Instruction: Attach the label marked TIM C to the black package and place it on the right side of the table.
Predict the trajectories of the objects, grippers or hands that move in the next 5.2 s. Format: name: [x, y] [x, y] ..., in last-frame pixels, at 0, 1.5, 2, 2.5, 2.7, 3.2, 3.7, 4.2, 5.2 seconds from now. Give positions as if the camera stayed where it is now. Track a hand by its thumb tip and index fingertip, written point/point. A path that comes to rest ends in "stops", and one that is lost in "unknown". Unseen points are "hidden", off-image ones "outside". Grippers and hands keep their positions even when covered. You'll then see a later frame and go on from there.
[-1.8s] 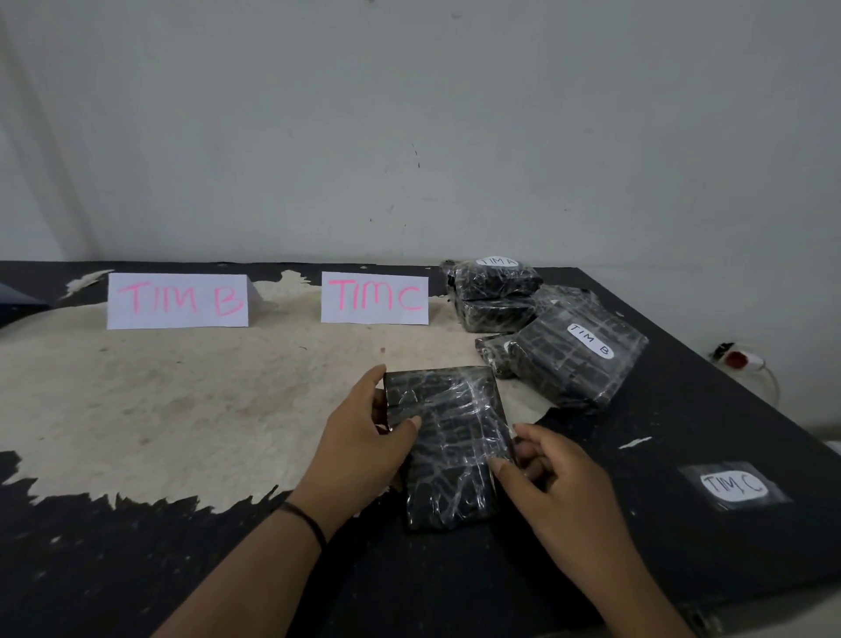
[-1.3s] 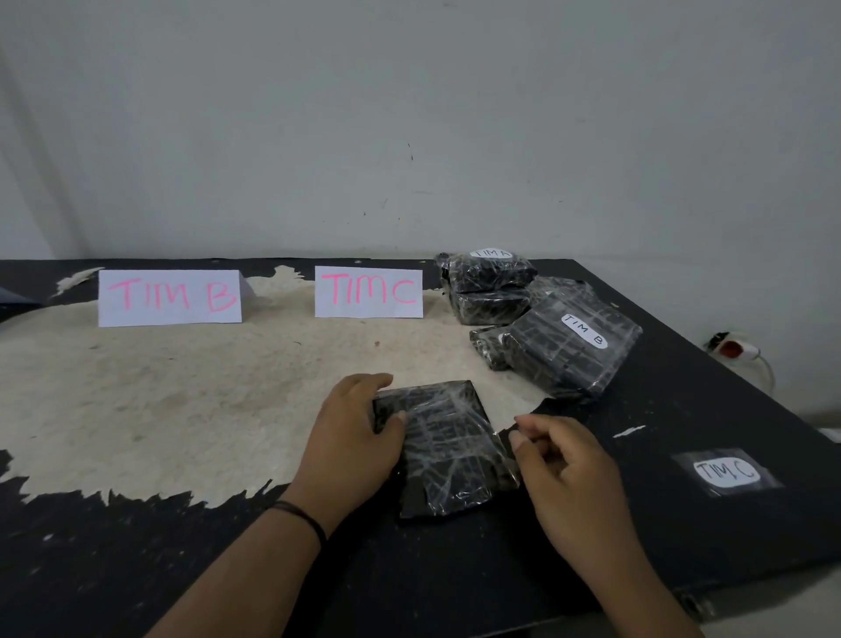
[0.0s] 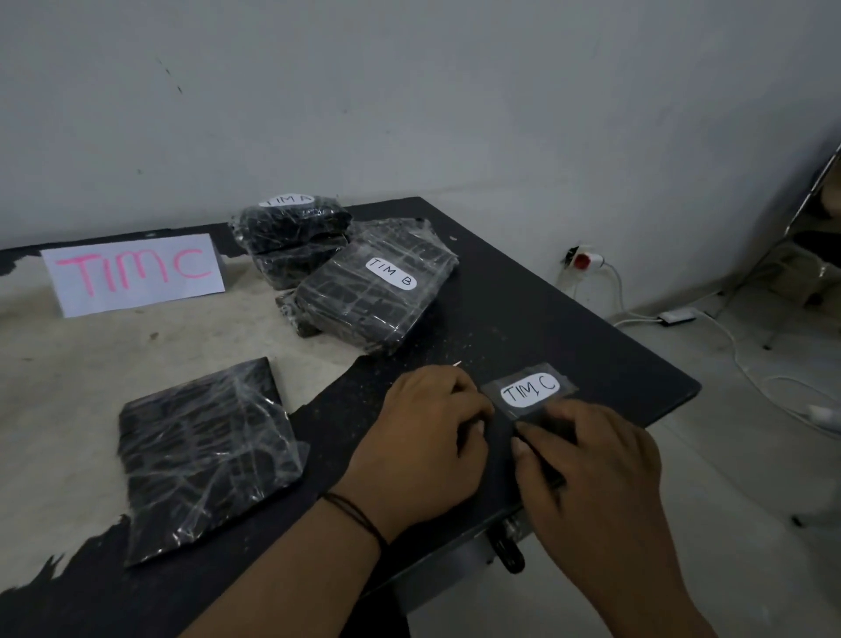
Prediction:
left hand: [480, 424]/[492, 417] [499, 450]/[516, 429] [488, 436]/[504, 408] [491, 442]/[511, 424] [494, 450]/[510, 431] [494, 452]/[508, 421] [491, 450]/[502, 416] [490, 445]/[501, 413] [487, 441]/[504, 402]
right hand: [527, 448]/[524, 442] [519, 437]/[519, 416] [521, 437]/[528, 420] [518, 431]/[520, 421] [519, 430]/[524, 409] [557, 382]/[564, 363] [542, 363]/[512, 353] [525, 360]/[510, 367] [525, 366]/[527, 366]

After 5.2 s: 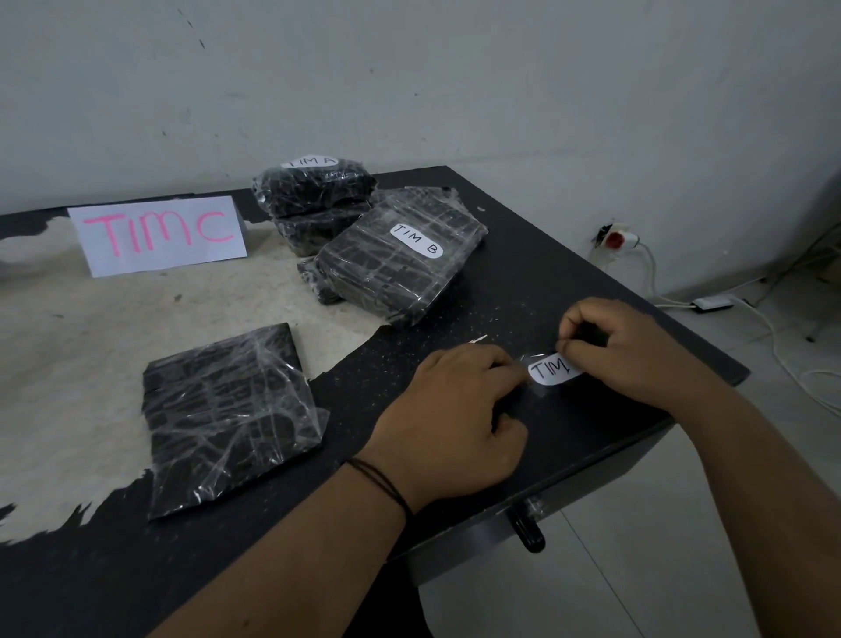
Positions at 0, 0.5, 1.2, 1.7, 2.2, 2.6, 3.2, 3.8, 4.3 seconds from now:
white TIM C label on clear tape: [556, 367] [562, 364] [569, 308] [312, 347] [120, 351] [214, 342] [202, 386] stops
left hand: [514, 417]/[532, 379] [507, 409]/[526, 364] [506, 361]/[492, 315] [313, 349]/[313, 362] [129, 341]/[118, 371] [112, 344]/[122, 359] [132, 375]/[157, 370] [130, 402]/[184, 368] [186, 409]/[212, 375]
right hand: [555, 342]/[557, 343] [573, 331]/[572, 298] [599, 268]/[633, 214] [365, 324]/[387, 219] [166, 325]/[203, 350] [263, 335]/[249, 351] [246, 363]/[244, 387] [246, 362]/[243, 388] [251, 362]/[261, 384]

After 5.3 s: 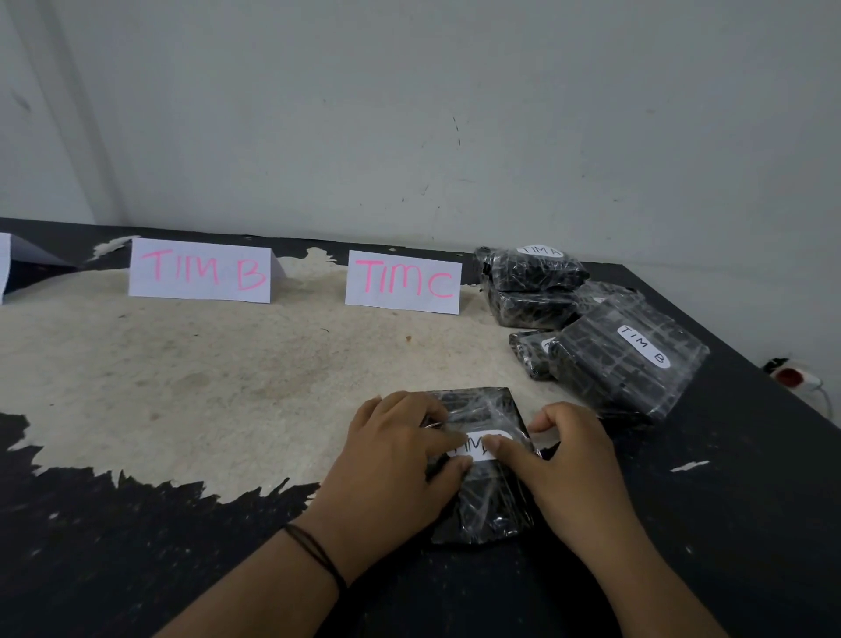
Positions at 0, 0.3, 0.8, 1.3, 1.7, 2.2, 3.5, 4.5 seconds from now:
flat square black wrapped package: [478, 464] [478, 464] [478, 464] [478, 464] [478, 464] [478, 464] [514, 430] [731, 481]
white TIM C label on clear tape: [478, 445] [481, 448] [481, 448] [481, 448] [481, 448] [481, 448] [519, 415] [727, 462]
left hand: [468, 457]/[467, 443] [457, 452]/[457, 452] [457, 455]/[480, 426] [456, 458]/[474, 428] [455, 444]/[452, 450] [468, 461]/[468, 462] [452, 425]/[420, 356] [450, 426]/[429, 362]
right hand: [487, 440]/[527, 432] [523, 439]/[543, 410] [492, 421]/[541, 383] [490, 412]/[542, 380] [510, 425]/[541, 385] [484, 431]/[541, 377] [505, 456]/[555, 390] [706, 480]/[789, 456]

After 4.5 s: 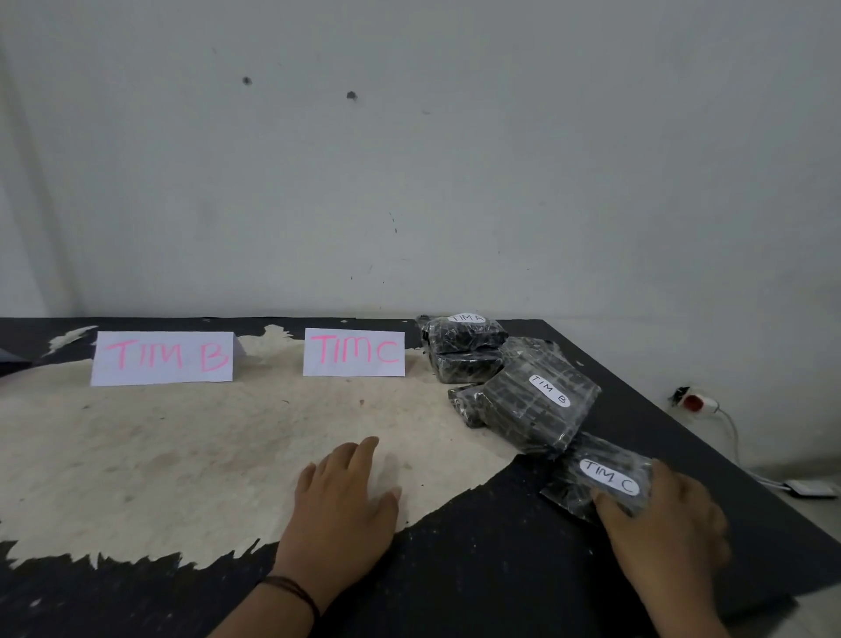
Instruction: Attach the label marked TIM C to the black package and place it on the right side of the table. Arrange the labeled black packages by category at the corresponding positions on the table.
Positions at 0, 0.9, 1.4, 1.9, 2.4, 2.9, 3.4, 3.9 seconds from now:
flat square black wrapped package: [607, 489] [600, 463] stops
large black wrapped box labeled TIM B: [540, 400] [540, 398] [534, 393] [500, 390] [263, 395] [139, 430] [130, 427] [130, 427]
left hand: [397, 473]/[377, 421] [473, 415]/[457, 384] [500, 415]/[498, 388] [473, 389]/[462, 386] [230, 393]/[224, 389] [89, 422]/[94, 439] [220, 399]/[209, 360] [421, 391]/[421, 379]
right hand: [598, 493]/[652, 465] [547, 415]/[594, 415] [539, 418]/[583, 404] [522, 422]/[539, 389] [372, 436]/[384, 440] [187, 523]/[209, 428] [333, 411]/[341, 400] [501, 388]/[499, 396]

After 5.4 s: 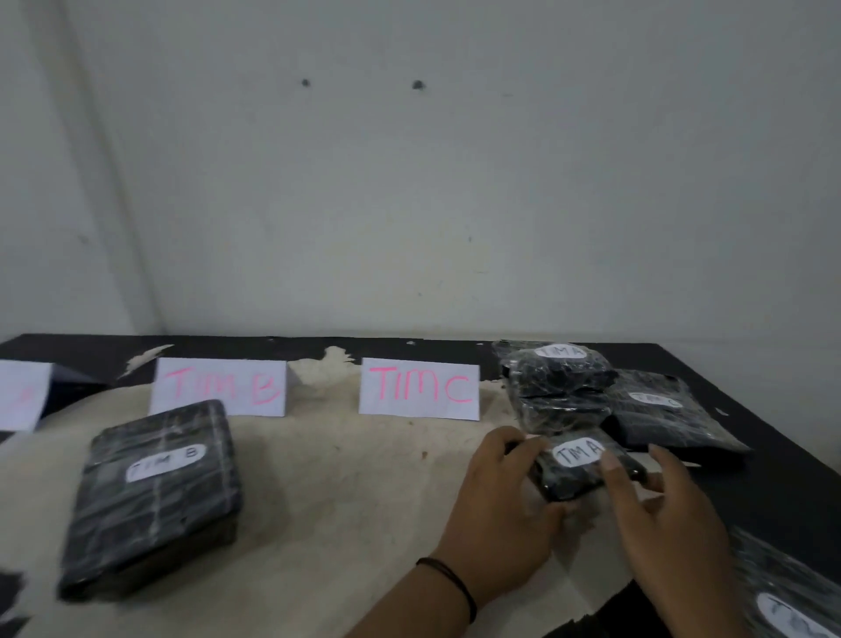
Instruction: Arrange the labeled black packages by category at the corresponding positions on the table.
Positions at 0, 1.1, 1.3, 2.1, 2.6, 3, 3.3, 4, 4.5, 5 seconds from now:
small flat black packet labeled TIM A: [581, 462] outside outside outside stops
small rounded black package labeled TIM A: [557, 368] [557, 368] [557, 368] [557, 368] [557, 368] [557, 368] [557, 368] [550, 370] [562, 363] [487, 423]
left hand: [579, 502]/[556, 435] outside outside outside [433, 427]/[435, 404] [488, 458]/[491, 448] [479, 449]/[485, 448] [477, 452]/[482, 446] [476, 452]/[482, 444] [445, 407]/[418, 374]
right hand: [601, 454]/[642, 439] [1, 540]/[96, 511] [4, 535]/[101, 513] [159, 475]/[199, 433] [500, 478]/[511, 462] [576, 466]/[584, 442] [573, 410]/[586, 381] [573, 386]/[570, 328] [569, 388]/[592, 339] [488, 467]/[537, 370]

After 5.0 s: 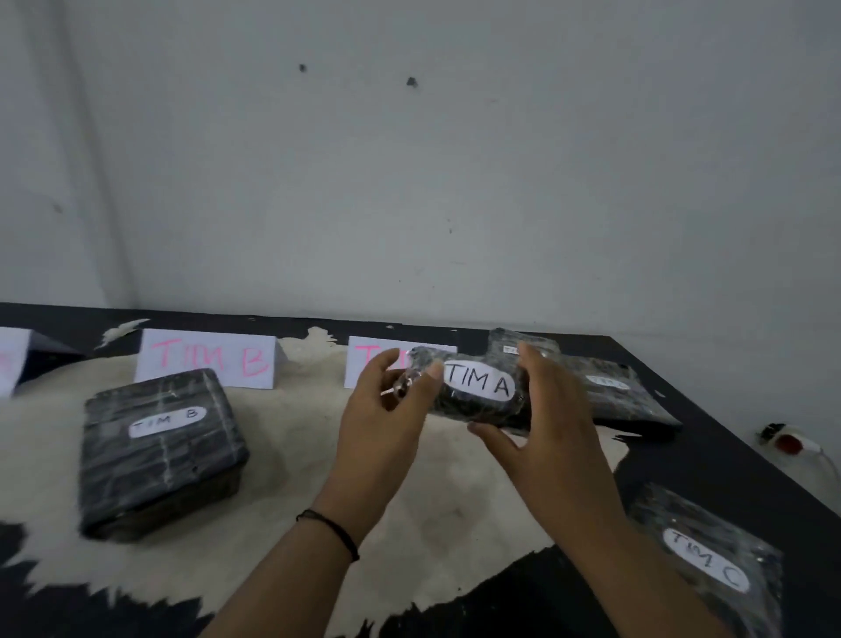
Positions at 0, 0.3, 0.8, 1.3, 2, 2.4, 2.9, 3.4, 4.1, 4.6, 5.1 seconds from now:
small rounded black package labeled TIM A: [470, 387] [313, 401] outside outside outside stops
medium black wrapped box labeled TIM B: [523, 350] [523, 350] [523, 350] [523, 350] [523, 350] [523, 350] [523, 350] [521, 370] [530, 354] [375, 392] outside
left hand: [440, 368]/[411, 345] [250, 389]/[225, 355] outside outside outside [418, 420]/[411, 382] [454, 461]/[450, 443] [448, 451]/[447, 441] [435, 442]/[442, 444] [273, 421]/[284, 404] outside
right hand: [469, 424]/[514, 342] [287, 454]/[337, 350] [23, 522]/[101, 473] [27, 524]/[109, 491] [159, 458]/[222, 394] [460, 461]/[467, 425] [510, 463]/[522, 436] [526, 404]/[559, 360] [542, 386]/[563, 356] [403, 450]/[426, 386] outside

